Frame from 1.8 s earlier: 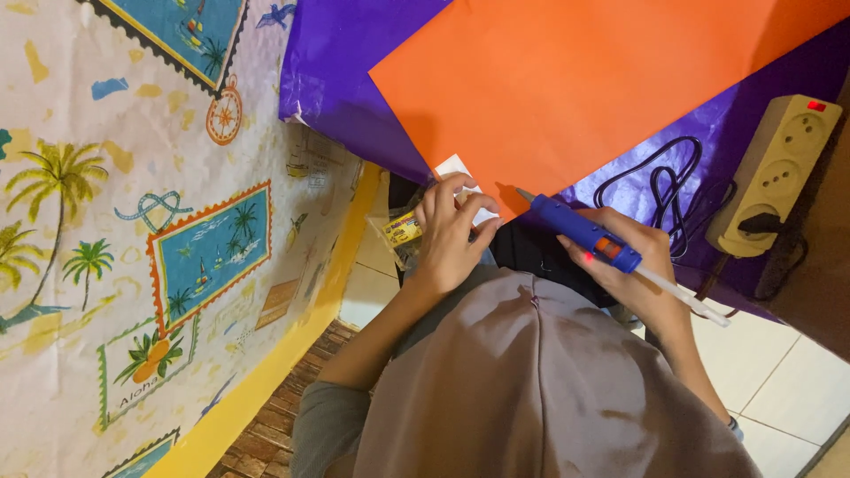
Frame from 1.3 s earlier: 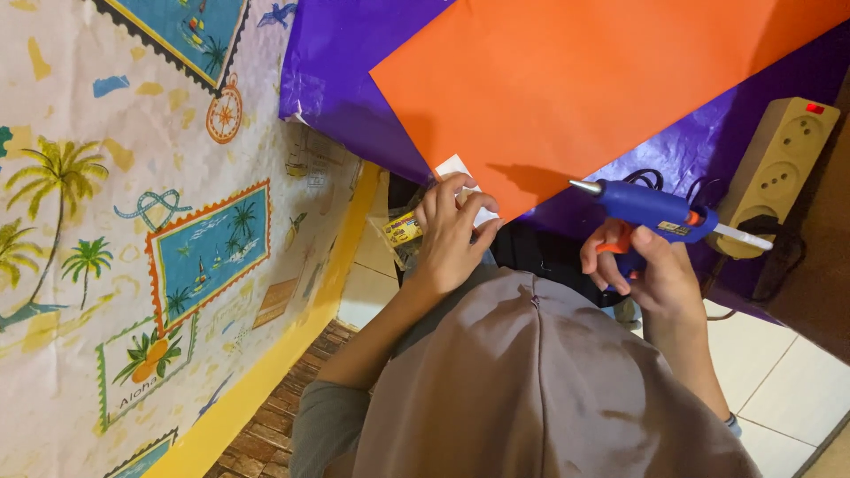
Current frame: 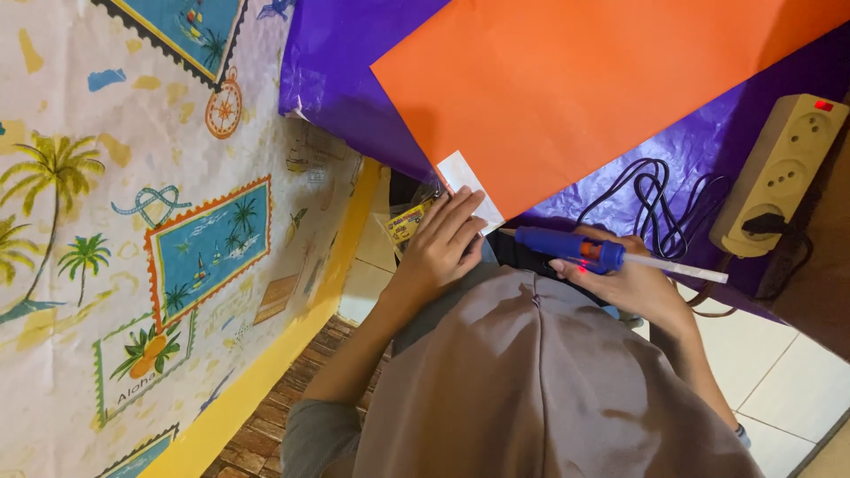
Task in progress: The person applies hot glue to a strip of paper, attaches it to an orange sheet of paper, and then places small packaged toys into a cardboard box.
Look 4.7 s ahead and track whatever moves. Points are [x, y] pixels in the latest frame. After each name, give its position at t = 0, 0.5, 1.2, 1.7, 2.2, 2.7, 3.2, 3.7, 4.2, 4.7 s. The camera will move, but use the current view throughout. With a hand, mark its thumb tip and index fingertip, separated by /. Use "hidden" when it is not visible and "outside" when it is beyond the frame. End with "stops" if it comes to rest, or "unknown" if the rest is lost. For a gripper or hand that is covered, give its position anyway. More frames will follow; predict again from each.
blue hot glue gun: [568, 247] [556, 254] [543, 257] [592, 242] [570, 160] [580, 153] [588, 161] stops
yellow toy packet with white header strip: [410, 222] [406, 219] [406, 219] [402, 223] [403, 223] [405, 226] [402, 233] [467, 201] stops
left hand: [482, 231]/[487, 221] [486, 223]/[483, 217] [487, 221]/[479, 218] [483, 223]/[476, 222] [487, 227]/[481, 225] [490, 226]/[489, 219] [480, 210]/[471, 176] [453, 194]/[457, 155] [462, 171]/[444, 132] [459, 162]/[443, 133]
right hand: [559, 274]/[567, 242] [550, 274]/[554, 256] [548, 287]/[554, 252] [583, 266]/[598, 237] [600, 178]/[590, 142] [620, 191]/[604, 139] [498, 239]/[487, 202] [488, 220]/[483, 170] [484, 242]/[477, 193] [502, 247]/[484, 214]

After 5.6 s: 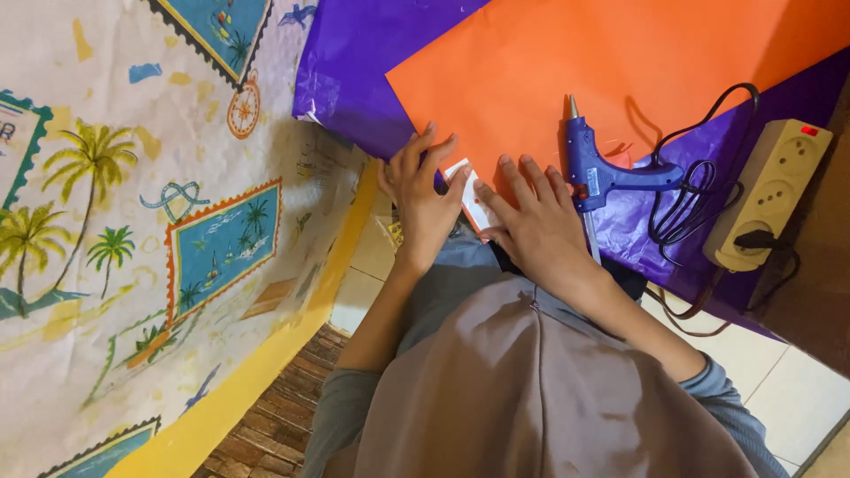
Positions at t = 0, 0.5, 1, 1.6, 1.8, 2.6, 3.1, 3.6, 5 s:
yellow toy packet with white header strip: [471, 202] [472, 205] [474, 205] [471, 203] [446, 214] [467, 204] [467, 209] [488, 210] [488, 210]
left hand: [473, 164]/[459, 139] [473, 162]/[459, 141] [473, 162]/[459, 141] [462, 159]/[456, 136] [439, 155]/[445, 135] [469, 165]/[459, 136] [446, 146]/[452, 137] [483, 169]/[488, 147] [829, 344]/outside
right hand: [479, 233]/[480, 191] [492, 228]/[482, 194] [495, 228]/[481, 194] [495, 249]/[486, 208] [499, 246]/[490, 211] [497, 215]/[484, 196] [505, 228]/[489, 207] [637, 288]/[626, 251] outside/[849, 264]

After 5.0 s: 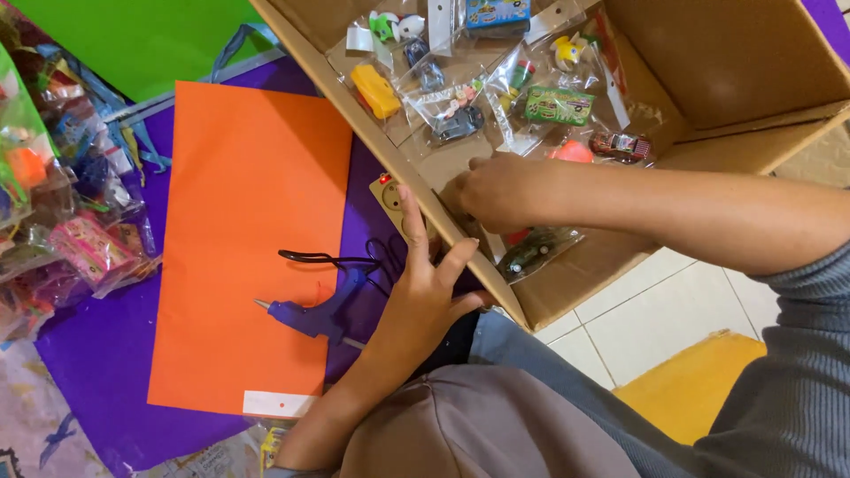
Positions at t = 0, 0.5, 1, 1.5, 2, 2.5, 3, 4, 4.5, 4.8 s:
orange toy car in clear bag: hidden hidden hidden [447, 188] [454, 205] [431, 157] [258, 422] [210, 455] [233, 435] [251, 413]
left hand: [482, 298]/[475, 248] [485, 297]/[474, 248] [485, 300]/[478, 249] [490, 301]/[479, 247] [487, 303]/[477, 251] [490, 332]/[442, 249] [294, 425]/[249, 401] [186, 467]/[195, 436] [213, 457]/[211, 435] [216, 458]/[225, 414]
right hand: [488, 215]/[472, 210] [487, 223]/[452, 193] [486, 209]/[491, 185] [465, 203]/[454, 165] [480, 228]/[461, 193] [454, 181]/[419, 123] [291, 439]/[228, 424] [233, 454]/[222, 453] [268, 446]/[232, 418] [307, 413]/[254, 383]

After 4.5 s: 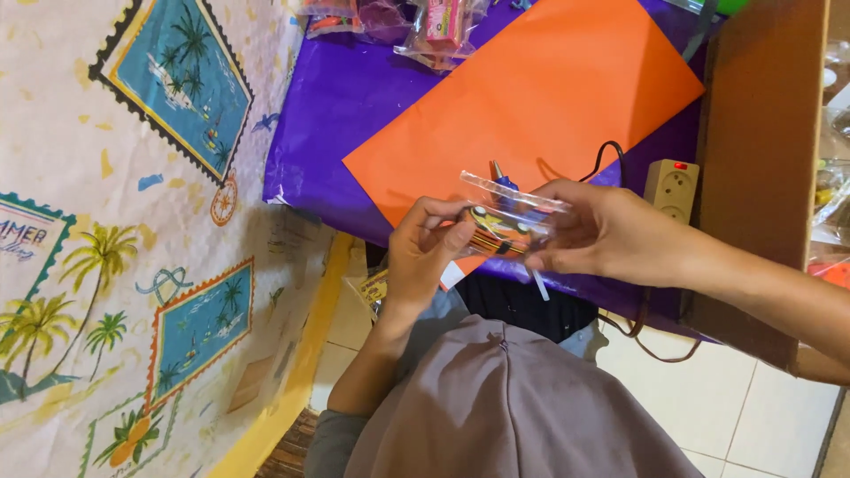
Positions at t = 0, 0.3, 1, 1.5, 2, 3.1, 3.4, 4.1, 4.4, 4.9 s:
orange toy car in clear bag: [502, 227] [534, 227] [567, 283] [553, 279] [548, 278] [549, 267] [552, 271] [542, 279] [565, 274] [516, 251]
left hand: [468, 226]/[464, 208] [491, 230]/[498, 206] [532, 288]/[553, 261] [565, 265]/[571, 249] [559, 250]/[559, 250] [548, 230]/[540, 245] [552, 231]/[542, 247] [550, 232]/[544, 245] [555, 246]/[554, 245] [517, 204]/[514, 202]
right hand: [538, 263]/[519, 216] [577, 271]/[553, 209] [616, 311]/[614, 253] [566, 273]/[562, 268] [565, 276]/[558, 275] unknown

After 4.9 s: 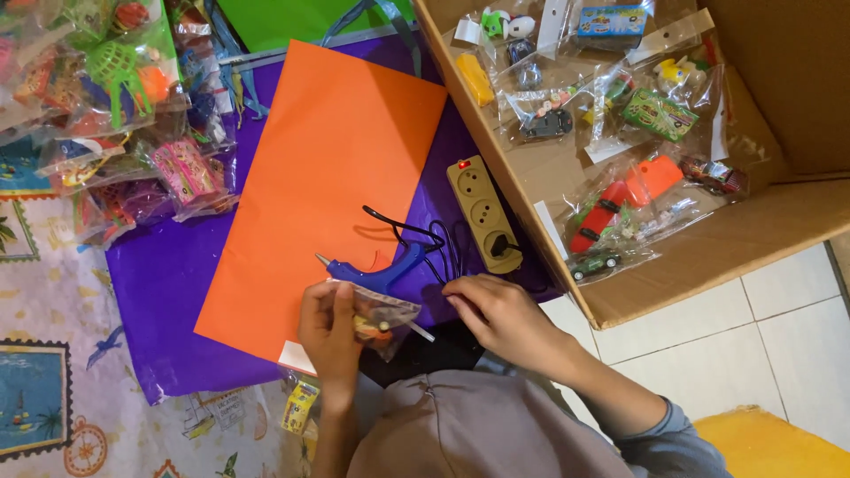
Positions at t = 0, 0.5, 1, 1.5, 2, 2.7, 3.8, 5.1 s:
blue hot glue gun: [368, 278] [368, 291] [376, 285] [341, 313] [310, 334] [301, 341] [300, 337] [299, 333]
orange toy car in clear bag: [376, 324] [319, 359] [272, 395] [277, 405] [270, 407] [278, 402] stops
left hand: [348, 289]/[348, 287] [276, 329]/[279, 327] [217, 384]/[219, 383] [227, 389]/[229, 387] [235, 384]/[236, 384] [248, 376]/[256, 377] stops
right hand: [454, 304]/[447, 294] [403, 310]/[383, 285] [414, 273]/[382, 262] [364, 329]/[352, 319] [345, 338]/[328, 323] [330, 344]/[325, 330] [328, 341]/[326, 324] [325, 340]/[323, 320]

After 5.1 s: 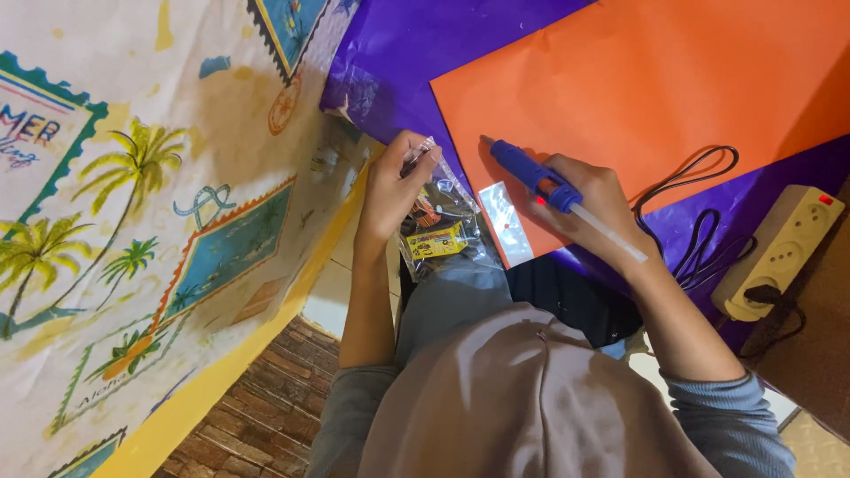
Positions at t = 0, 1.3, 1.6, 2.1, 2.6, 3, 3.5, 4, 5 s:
blue hot glue gun: [535, 175] [538, 188] [538, 188] [539, 193] [538, 198] [538, 201] [539, 206] [562, 176] [576, 190]
orange toy car in clear bag: [430, 206] [433, 205] [434, 205] [434, 206] [435, 206] [436, 206] [437, 206] [441, 208] [471, 189]
left hand: [437, 149]/[435, 160] [440, 149]/[439, 158] [439, 149]/[438, 159] [440, 148]/[440, 160] [440, 149]/[440, 159] [441, 150]/[440, 160] [440, 150]/[439, 159] [440, 154]/[439, 153] [483, 142]/[474, 138]
right hand: [523, 199]/[543, 181] [534, 209]/[546, 192] [536, 208]/[546, 192] [540, 216]/[549, 196] [548, 209]/[548, 199] [549, 214]/[550, 201] [551, 222]/[552, 204] [568, 209]/[577, 199] [545, 202]/[559, 213]

